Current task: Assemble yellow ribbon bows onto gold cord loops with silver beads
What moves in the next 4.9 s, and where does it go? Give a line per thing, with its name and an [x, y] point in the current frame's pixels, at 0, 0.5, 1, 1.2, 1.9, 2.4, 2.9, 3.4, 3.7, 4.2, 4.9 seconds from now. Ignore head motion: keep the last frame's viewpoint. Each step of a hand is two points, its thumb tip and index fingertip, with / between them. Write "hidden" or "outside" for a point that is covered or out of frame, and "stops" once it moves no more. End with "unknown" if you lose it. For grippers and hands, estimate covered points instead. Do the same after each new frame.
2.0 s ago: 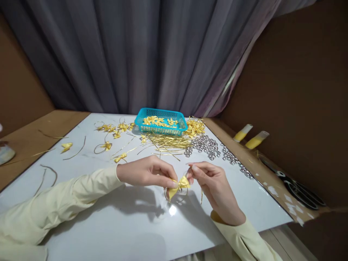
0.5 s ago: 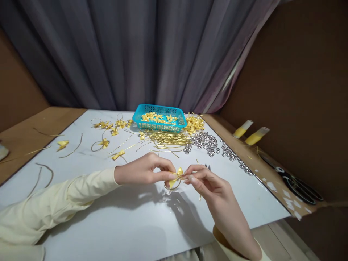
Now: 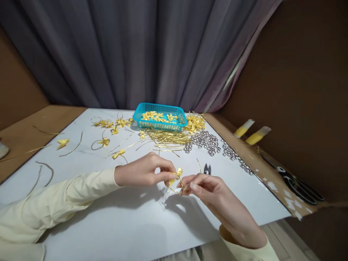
yellow ribbon bow with silver bead: [177, 176] [177, 184] [177, 187] [177, 187] [178, 188] [178, 189] [179, 186] [182, 181] [179, 159] [174, 153] [178, 180]
curved gold cord: [174, 191] [174, 193] [175, 201] [175, 203] [174, 199] [173, 204] [174, 195] [175, 198] [183, 172] [177, 164] [176, 195]
left hand: [176, 177]/[174, 184] [175, 185]/[174, 193] [177, 188]/[177, 196] [176, 189]/[177, 196] [176, 190]/[174, 200] [175, 191]/[176, 197] [177, 187]/[180, 194] [179, 183]/[180, 189] [177, 163]/[177, 169] [173, 155]/[172, 161] [176, 181]/[173, 186]
right hand: [191, 184]/[192, 193] [185, 181]/[184, 190] [185, 183]/[185, 189] [186, 188]/[182, 189] [194, 189]/[184, 192] [180, 190]/[182, 202] [185, 190]/[185, 199] [183, 192]/[179, 201] [188, 188]/[179, 186] [194, 198]/[196, 201] [200, 188]/[200, 193]

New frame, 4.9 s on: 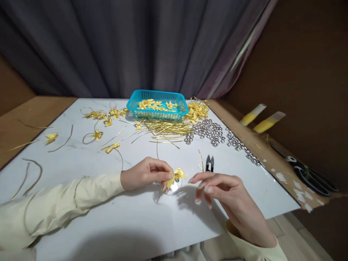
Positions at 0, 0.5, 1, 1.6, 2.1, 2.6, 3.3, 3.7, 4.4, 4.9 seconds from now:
yellow ribbon bow with silver bead: [176, 176] [178, 178] [178, 178] [178, 179] [178, 177] [178, 170] [179, 174] [174, 160] [179, 175] [180, 177]
curved gold cord: [174, 193] [172, 197] [172, 197] [172, 197] [173, 195] [175, 187] [176, 191] [179, 174] [171, 195] [171, 196]
left hand: [174, 178]/[171, 183] [175, 181]/[172, 184] [175, 180]/[173, 185] [176, 180]/[174, 184] [175, 178]/[174, 184] [175, 171]/[175, 176] [176, 174]/[175, 181] [174, 162]/[173, 168] [177, 175]/[174, 183] [177, 178]/[176, 184]
right hand: [202, 186]/[202, 192] [191, 186]/[185, 185] [186, 191]/[183, 193] [186, 189]/[181, 191] [182, 192]/[181, 196] [178, 189]/[177, 198] [190, 186]/[186, 188] [185, 181]/[183, 179] [190, 182]/[190, 188] [188, 185]/[186, 192]

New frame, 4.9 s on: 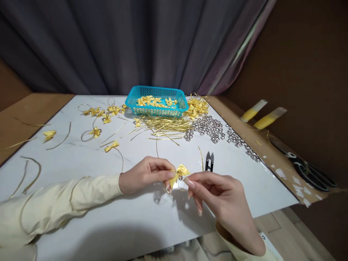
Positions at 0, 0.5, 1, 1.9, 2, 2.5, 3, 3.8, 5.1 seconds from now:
yellow ribbon bow with silver bead: [179, 173] [179, 173] [179, 174] [179, 177] [178, 177] [178, 179] [178, 184] stops
curved gold cord: [171, 193] [170, 193] [171, 193] [170, 198] [170, 198] [169, 201] [168, 208] stops
left hand: [176, 175]/[175, 180] [176, 174]/[175, 179] [175, 174]/[175, 180] [175, 177]/[174, 185] [176, 177]/[174, 184] [175, 180]/[175, 187] [174, 185]/[173, 192] [175, 187]/[175, 193] [172, 185]/[173, 190]
right hand: [187, 181]/[186, 188] [187, 181]/[186, 189] [187, 182]/[185, 189] [186, 185]/[184, 191] [186, 185]/[184, 192] [187, 186]/[182, 191] [189, 186]/[186, 194] [202, 191]/[188, 198] [197, 190]/[188, 196]

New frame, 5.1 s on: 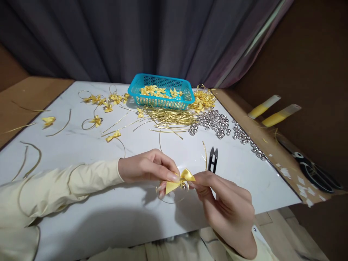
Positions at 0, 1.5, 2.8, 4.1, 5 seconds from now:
yellow ribbon bow with silver bead: [182, 180] [182, 177] [182, 175] [181, 154] [181, 170]
curved gold cord: [171, 202] [171, 200] [170, 195] [182, 178] [173, 188]
left hand: [177, 179]/[177, 184] [177, 175]/[178, 181] [179, 174]/[179, 180] [178, 156]/[179, 163] [177, 169]/[171, 178]
right hand: [202, 185]/[193, 191] [190, 177]/[189, 188] [192, 180]/[189, 188] [184, 181]/[184, 185] [196, 176]/[194, 183]

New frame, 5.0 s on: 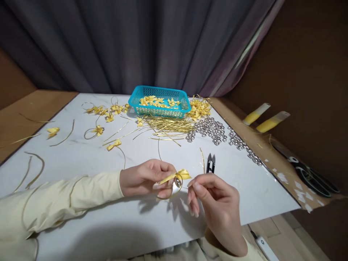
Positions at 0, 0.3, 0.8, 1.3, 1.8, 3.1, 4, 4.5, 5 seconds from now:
yellow ribbon bow with silver bead: [178, 177] [180, 176] [181, 177] [181, 178] [180, 180] [179, 183] [175, 184] [177, 180] [174, 175]
curved gold cord: [171, 194] [173, 197] [173, 195] [174, 196] [171, 198] [167, 198] [162, 201] [168, 195] [163, 186]
left hand: [174, 176]/[169, 185] [176, 175]/[174, 183] [178, 175]/[174, 183] [178, 176]/[175, 184] [175, 180]/[169, 187] [173, 182]/[172, 188] [171, 183]/[170, 188] [171, 178]/[169, 183] [169, 173]/[166, 182]
right hand: [193, 183]/[191, 189] [191, 191]/[187, 197] [190, 187]/[186, 194] [190, 186]/[185, 194] [187, 187]/[183, 195] [199, 193]/[186, 192] [195, 198]/[181, 203] [196, 194]/[182, 196] [181, 189]/[177, 184]

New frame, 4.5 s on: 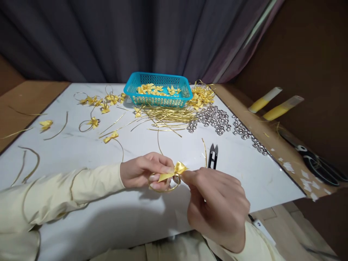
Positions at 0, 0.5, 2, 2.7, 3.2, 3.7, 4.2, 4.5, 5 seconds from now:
yellow ribbon bow with silver bead: [177, 173] [174, 167] [174, 154] [165, 141] [163, 133] stops
curved gold cord: [166, 191] [160, 180] [173, 164] [173, 164] [173, 164] [162, 180] [152, 183] hidden hidden
curved gold cord: [158, 142] [158, 142] [158, 142] [158, 142] [158, 142] [158, 142] [158, 142] [148, 160] [120, 181]
left hand: [171, 171]/[169, 177] [168, 166]/[165, 175] [172, 149]/[166, 157] [163, 142]/[164, 145] [136, 218]/[152, 211] [137, 201]/[153, 179] [136, 197]/[154, 177] [137, 197]/[152, 184] [151, 197]/[147, 203]
right hand: [198, 188]/[183, 190] [182, 182]/[177, 177] [213, 157]/[210, 160] [198, 155]/[196, 146] [183, 165]/[175, 157] [177, 173]/[166, 170] [172, 178]/[165, 186] [166, 183]/[169, 179] [166, 193]/[167, 168]

